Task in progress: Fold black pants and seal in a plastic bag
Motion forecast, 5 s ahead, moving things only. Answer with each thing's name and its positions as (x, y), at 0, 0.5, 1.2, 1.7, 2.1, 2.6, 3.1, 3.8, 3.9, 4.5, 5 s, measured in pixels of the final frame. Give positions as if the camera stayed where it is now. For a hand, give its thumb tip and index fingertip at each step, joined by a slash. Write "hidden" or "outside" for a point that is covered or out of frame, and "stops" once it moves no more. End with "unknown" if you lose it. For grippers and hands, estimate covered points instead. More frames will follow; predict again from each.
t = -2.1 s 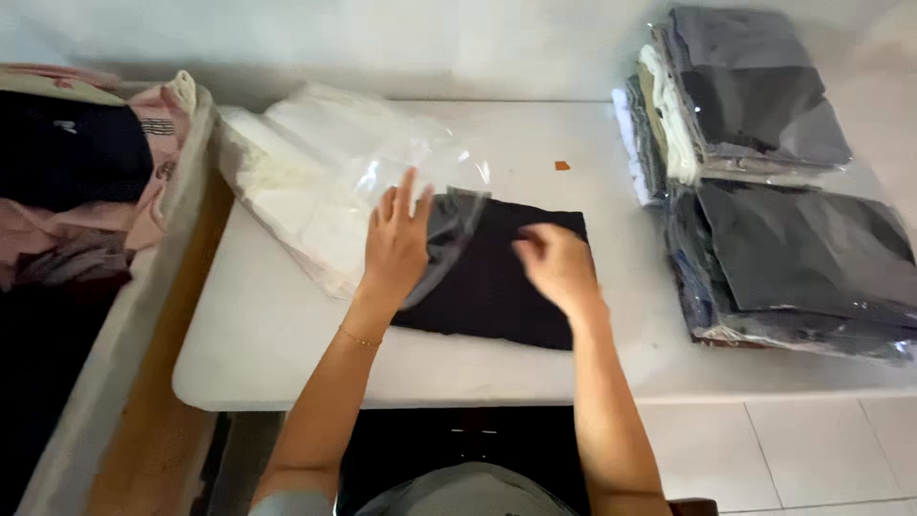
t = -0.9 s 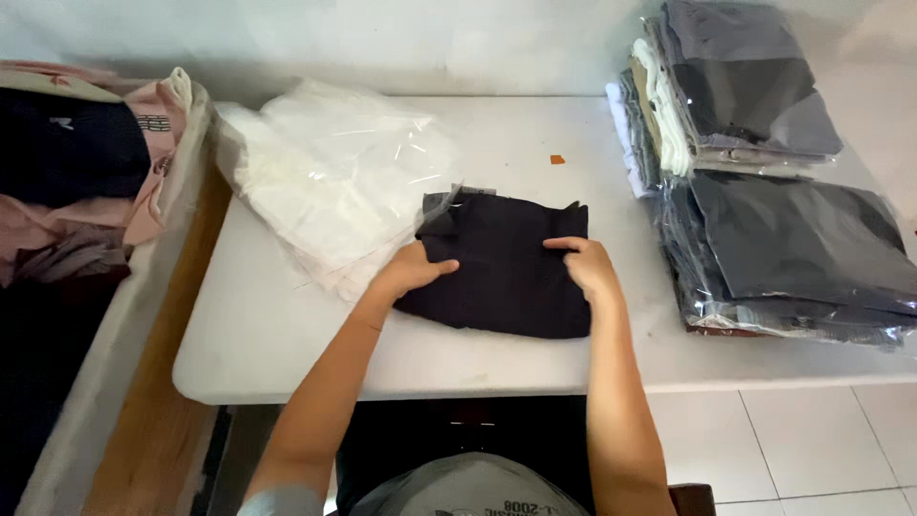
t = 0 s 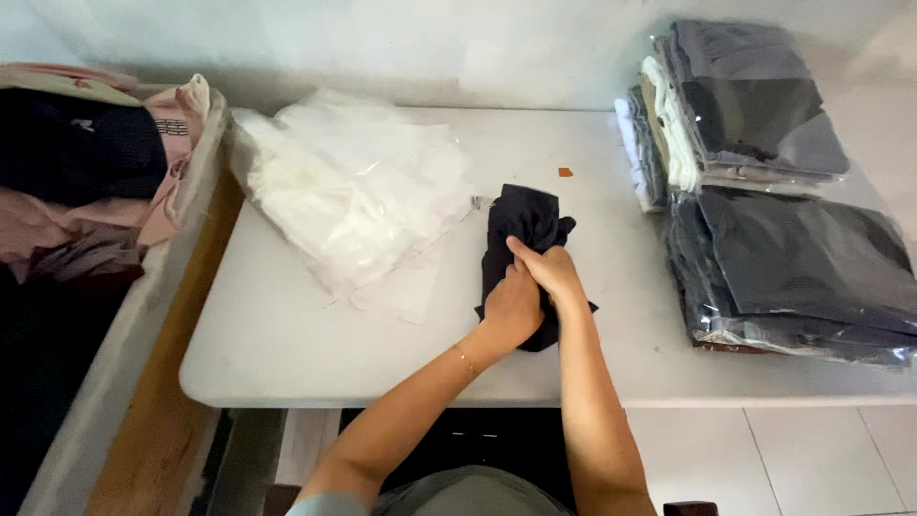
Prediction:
black pants: (526, 262) (527, 262) (573, 263) (516, 288) (486, 251) (569, 240) (521, 269) (506, 269) (500, 266) (523, 279) (522, 281)
clear plastic bag: (384, 186) (384, 186) (377, 192) (416, 214) (488, 231) (569, 218) (524, 269) (533, 276) (528, 275) (532, 292) (531, 298)
left hand: (532, 306)/(521, 274) (559, 344)/(554, 320) (397, 229)/(433, 194) (458, 215)/(508, 173) (566, 384)/(589, 387) (497, 308)/(497, 260) (506, 352)/(448, 295) (511, 356)/(532, 346) (498, 351)/(536, 340) (509, 370)/(535, 358) (485, 369)/(512, 344)
right hand: (501, 244)/(526, 260) (508, 265)/(534, 245) (559, 283)/(578, 238) (494, 296)/(514, 261) (491, 269)/(498, 244) (530, 254)/(532, 232) (491, 256)/(500, 248) (481, 273)/(494, 239) (493, 274)/(491, 242) (522, 259)/(534, 250) (515, 276)/(515, 254)

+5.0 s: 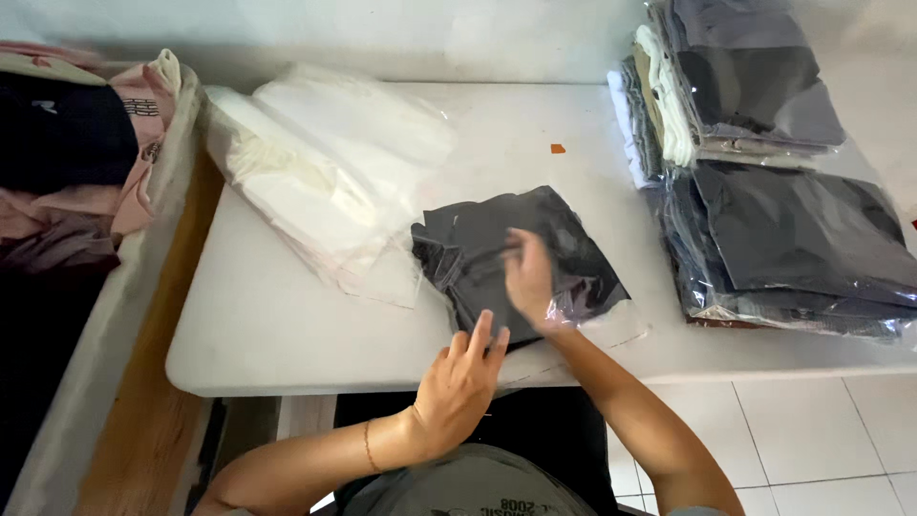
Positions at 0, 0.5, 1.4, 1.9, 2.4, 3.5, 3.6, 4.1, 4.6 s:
black pants: (513, 262) (510, 261) (501, 264) stops
clear plastic bag: (521, 280) (516, 280) (508, 283) stops
left hand: (476, 354)/(503, 327) (484, 353)/(508, 330) (461, 344)/(492, 308) (455, 339)/(480, 309) (511, 405)/(504, 397) (486, 341)/(515, 306) (486, 346)/(514, 312) (481, 349)/(503, 315) (478, 335)/(499, 303)
right hand: (505, 257)/(505, 236) (439, 267)/(427, 232) (449, 345)/(435, 306) (443, 345)/(432, 299) (472, 305)/(482, 261) (429, 265)/(439, 234) (420, 262)/(428, 236) (404, 261)/(399, 231) (461, 288)/(468, 249)

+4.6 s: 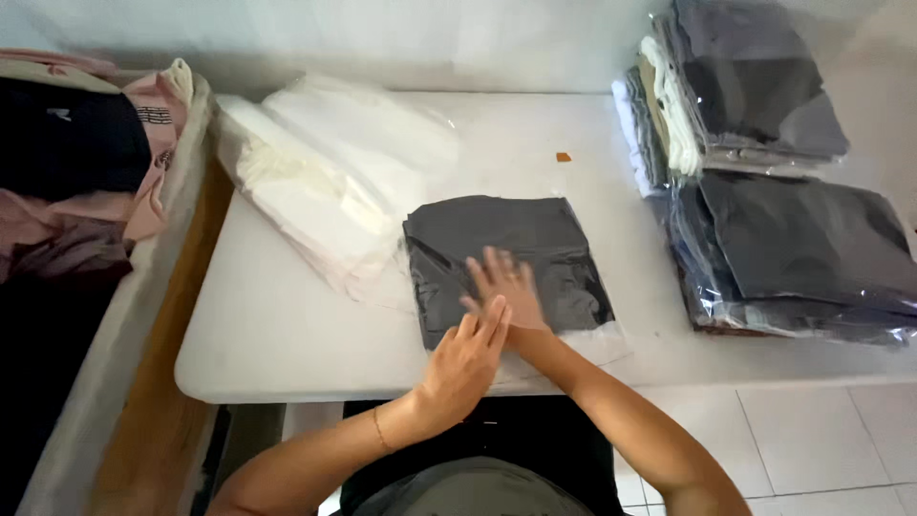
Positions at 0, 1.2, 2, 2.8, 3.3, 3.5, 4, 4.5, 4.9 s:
black pants: (503, 268) (512, 273) (499, 246) (494, 224) stops
clear plastic bag: (510, 282) (512, 285) (504, 281) (504, 264) (500, 251) stops
left hand: (486, 339)/(507, 306) (511, 374)/(514, 339) (508, 401)/(522, 372) (534, 383)/(529, 346) (514, 308)/(525, 284) (524, 319)/(546, 302) (509, 319)/(539, 300) (520, 323)/(545, 302) (522, 322)/(536, 312)
right hand: (466, 291)/(473, 253) (497, 291)/(514, 253) (469, 302)/(491, 248) (478, 267)/(495, 219) (446, 253)/(455, 215) (437, 220)/(448, 186) (428, 215)/(417, 179) (426, 207)/(399, 186) (426, 208)/(417, 178)

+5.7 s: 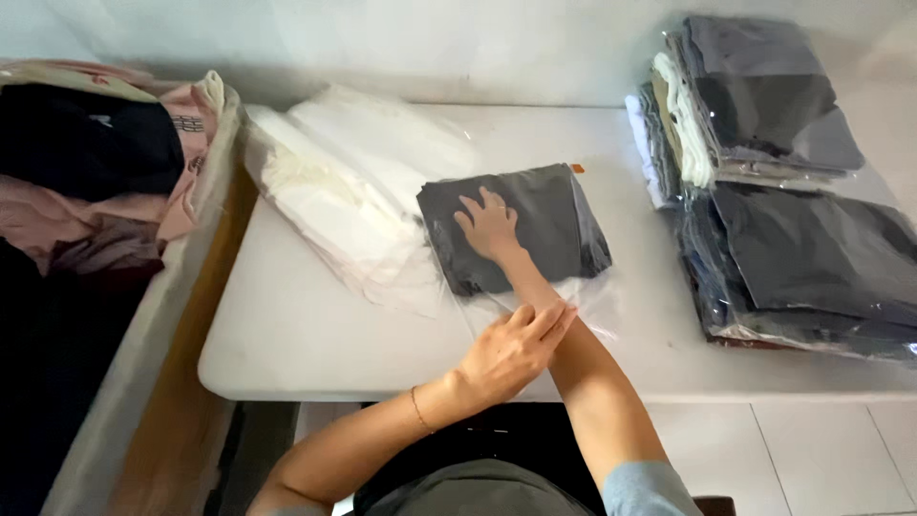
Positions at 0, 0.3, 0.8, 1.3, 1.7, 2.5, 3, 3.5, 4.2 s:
left hand: (544, 334)/(563, 317) (546, 334)/(566, 319) (537, 322)/(556, 306) (566, 397)/(578, 378) (571, 428)/(569, 371) (532, 311)/(550, 293) (518, 319)/(530, 319) (523, 315)/(539, 302) (521, 323)/(543, 307)
right hand: (453, 218)/(461, 199) (434, 227)/(427, 208) (468, 226)/(488, 205) (520, 237)/(550, 213) (522, 223)/(553, 205) (500, 189)/(516, 176) (487, 188)/(527, 165) (504, 195)/(544, 177) (444, 246)/(441, 204)

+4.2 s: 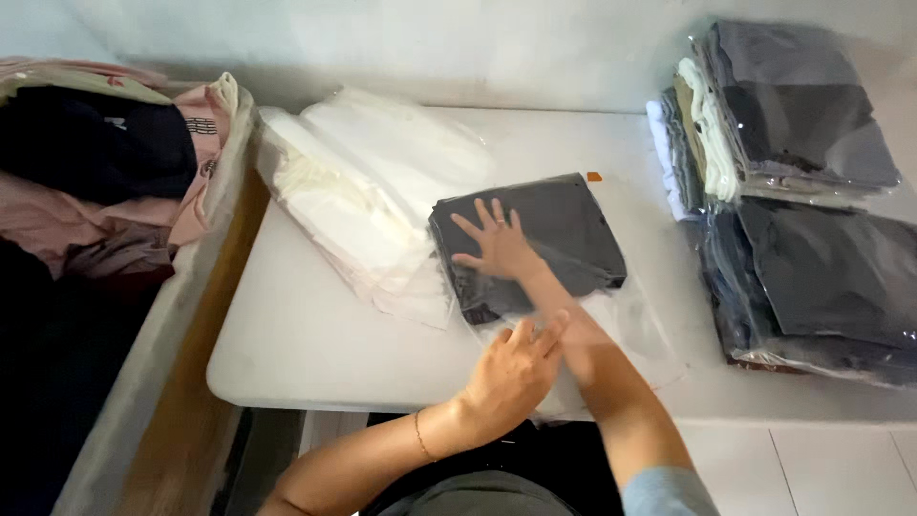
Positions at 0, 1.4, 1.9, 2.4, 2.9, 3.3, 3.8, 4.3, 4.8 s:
left hand: (536, 346)/(558, 330) (560, 381)/(562, 381) (559, 358)/(516, 302) (578, 422)/(560, 362) (581, 439)/(590, 383) (580, 439)/(588, 382) (577, 439)/(570, 373) (574, 432)/(586, 379) (569, 375)/(564, 369)
right hand: (457, 257)/(455, 214) (474, 295)/(507, 248) (534, 267)/(578, 243) (494, 294)/(516, 248) (479, 285)/(507, 239) (461, 283)/(473, 223) (442, 240)/(448, 205) (475, 256)/(484, 223) (512, 320)/(533, 283)

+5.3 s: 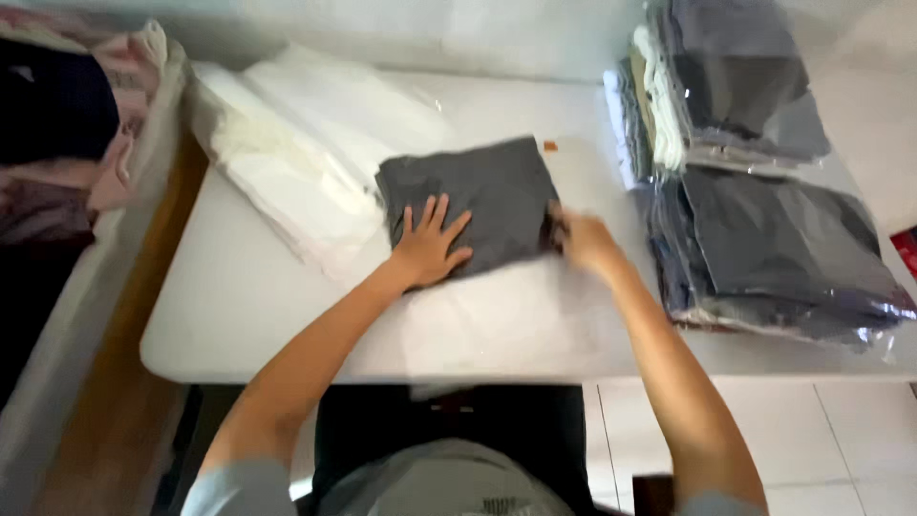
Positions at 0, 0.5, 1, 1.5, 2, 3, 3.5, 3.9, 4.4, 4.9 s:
left hand: (472, 249)/(468, 214) (470, 240)/(465, 210) (493, 355)/(495, 330) (483, 355)/(480, 350) (503, 317)/(492, 312) (511, 348)/(500, 342) (510, 347)/(499, 339) (505, 348)/(492, 342) (517, 345)/(502, 342) (514, 341)/(503, 338)
right hand: (556, 229)/(552, 204) (500, 231)/(511, 200) (527, 269)/(532, 236) (474, 432)/(461, 402) (468, 313)/(475, 269) (400, 279)/(410, 239) (409, 257)/(418, 225) (457, 222)/(485, 211) (467, 230)/(531, 221) (481, 241)/(533, 234)

